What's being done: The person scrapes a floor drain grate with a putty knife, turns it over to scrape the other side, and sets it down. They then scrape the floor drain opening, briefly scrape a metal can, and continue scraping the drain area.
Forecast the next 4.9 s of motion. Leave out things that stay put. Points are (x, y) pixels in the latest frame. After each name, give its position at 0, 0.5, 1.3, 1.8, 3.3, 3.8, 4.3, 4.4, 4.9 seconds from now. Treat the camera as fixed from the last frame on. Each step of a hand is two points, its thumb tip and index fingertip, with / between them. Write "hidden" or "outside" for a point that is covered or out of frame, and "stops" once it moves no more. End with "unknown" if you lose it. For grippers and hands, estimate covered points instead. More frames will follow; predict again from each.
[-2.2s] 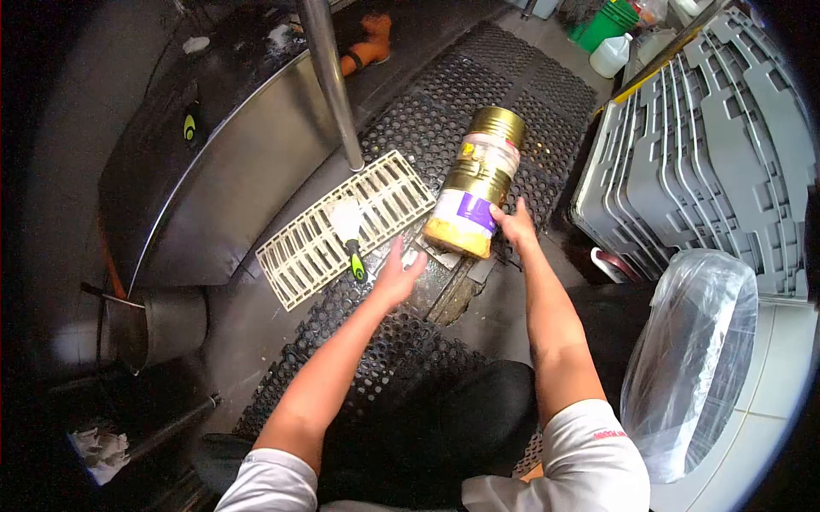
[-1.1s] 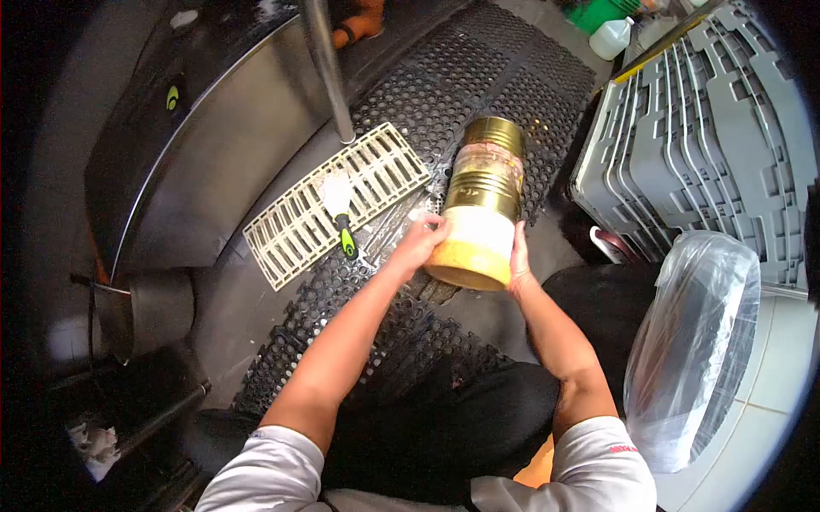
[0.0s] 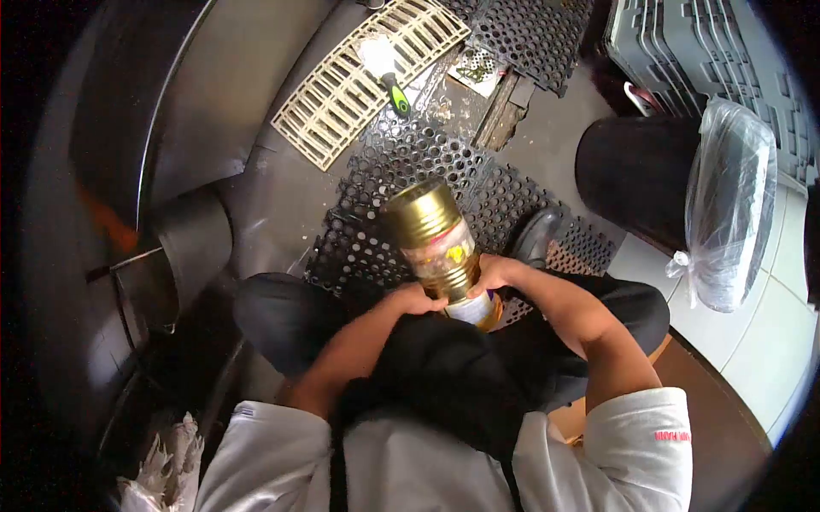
tall stack of gold metal cans: (445, 256) (428, 229) (441, 235) stops
putty knife with green and black handle: (386, 76) (386, 76) (386, 76) (386, 76) (412, 92) (401, 73) (415, 80) (417, 83) (407, 53)
left hand: (447, 303)/(434, 287) (418, 243)/(393, 210) (443, 260)/(420, 236) (423, 240)/(384, 202) (274, 236)/(220, 174) (183, 77)/(115, 52) stops
right hand: (472, 301)/(467, 273) (464, 256)/(458, 234) (462, 251)/(464, 222) (426, 175)/(429, 142) (422, 117)/(423, 93) (408, 101)/(408, 80) (426, 101)/(424, 83) (430, 102)/(426, 86) (419, 75)/(420, 56)

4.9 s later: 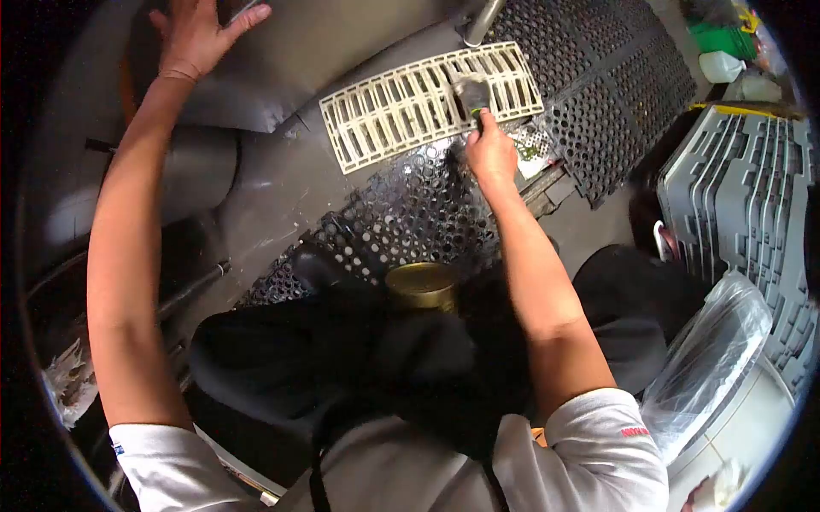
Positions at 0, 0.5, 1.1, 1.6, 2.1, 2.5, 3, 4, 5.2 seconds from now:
putty knife with green and black handle: (477, 106) (533, 72) (482, 146) (471, 145) (481, 147) (474, 130) (474, 126) (477, 120) (476, 134)
white slotted drain grate: (432, 102) (429, 104) (392, 116) (395, 108) stops
right hand: (477, 133)/(487, 115) (537, 87)/(537, 83) (479, 174)/(491, 150) (469, 175)/(477, 153) (481, 175)/(488, 153) (474, 158)/(480, 136) (476, 152)/(480, 130) (479, 148)/(481, 125) (478, 163)/(480, 138)

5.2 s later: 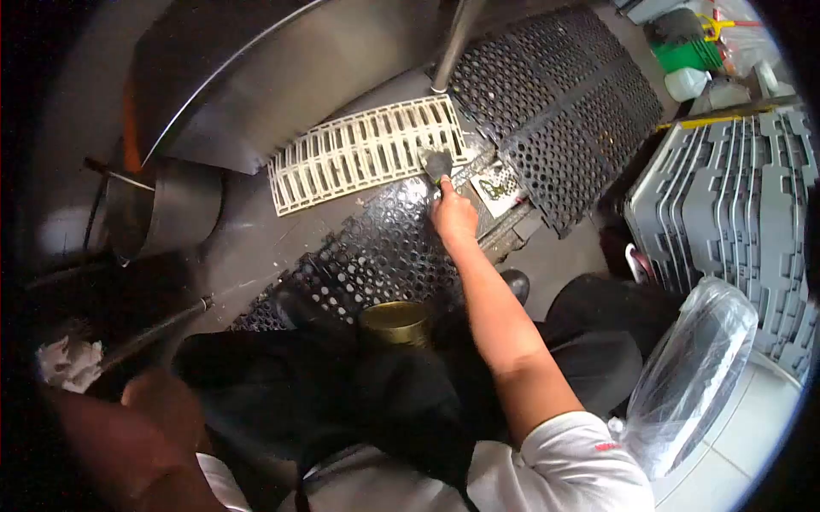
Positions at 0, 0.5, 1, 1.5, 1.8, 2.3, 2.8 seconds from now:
putty knife with green and black handle: (441, 174) (443, 178) (448, 159) (439, 177) (425, 179) (406, 171) (394, 167)
right hand: (444, 202)/(445, 178) (443, 206)/(448, 185) (445, 188)/(455, 167) (439, 203)/(444, 179) (431, 202)/(432, 182) (412, 201)/(413, 177) (396, 196)/(400, 174)

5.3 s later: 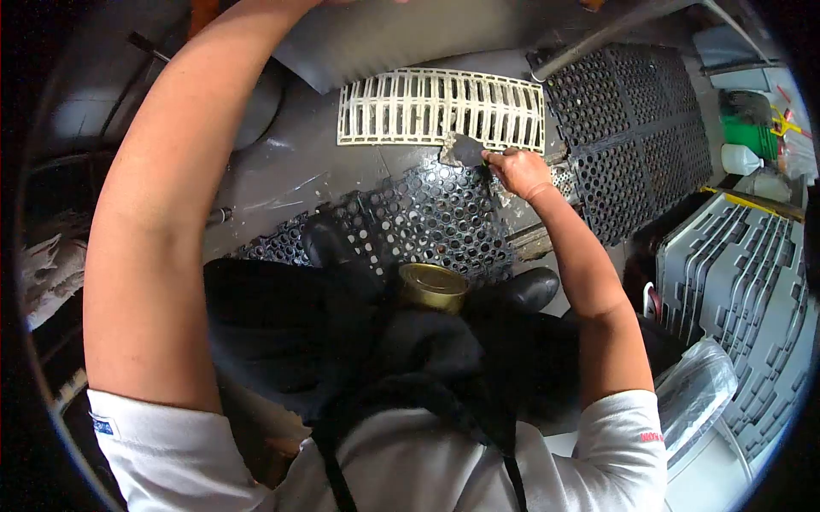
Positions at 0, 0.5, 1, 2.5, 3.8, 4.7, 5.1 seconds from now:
putty knife with green and black handle: hidden hidden (499, 145) (520, 98) (510, 95) (493, 88) (490, 93)

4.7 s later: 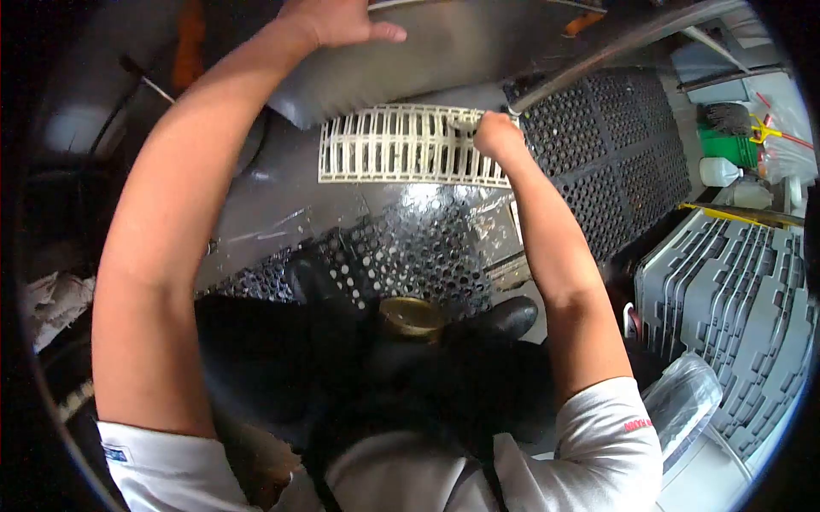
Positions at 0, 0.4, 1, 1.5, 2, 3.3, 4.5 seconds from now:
putty knife with green and black handle: (469, 127) (466, 132) (480, 142) (466, 140) (461, 136) (423, 122) (490, 126)
left hand: (397, 34)/outside (408, 30)/outside (319, 73)/outside (325, 55)/outside (323, 54)/outside unknown
right hand: (486, 136)/(488, 132) (483, 138)/(484, 137) (491, 160)/(488, 154) (482, 150)/(483, 149) (477, 147)/(478, 145) (436, 138)/(439, 136) (503, 144)/(504, 141)

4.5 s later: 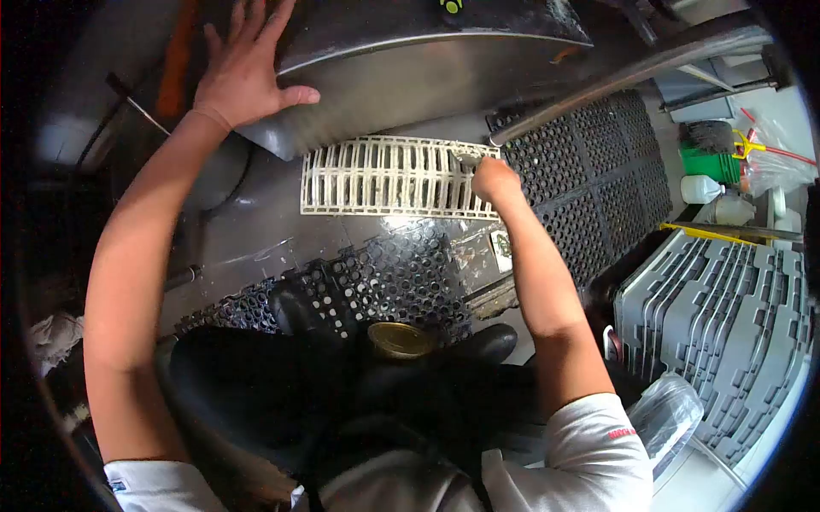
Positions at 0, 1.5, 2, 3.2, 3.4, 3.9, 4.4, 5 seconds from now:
putty knife with green and black handle: (471, 163) (495, 179) (481, 162) (480, 172) (465, 182) (443, 175) (464, 197) (445, 207)
right hand: (484, 181)/(485, 176) (506, 192)/(506, 190) (490, 182)/(484, 167) (482, 192)/(482, 178) (471, 198)/(475, 192) (452, 196)/(454, 192) (477, 212)/(479, 211) (450, 219)/(450, 222)

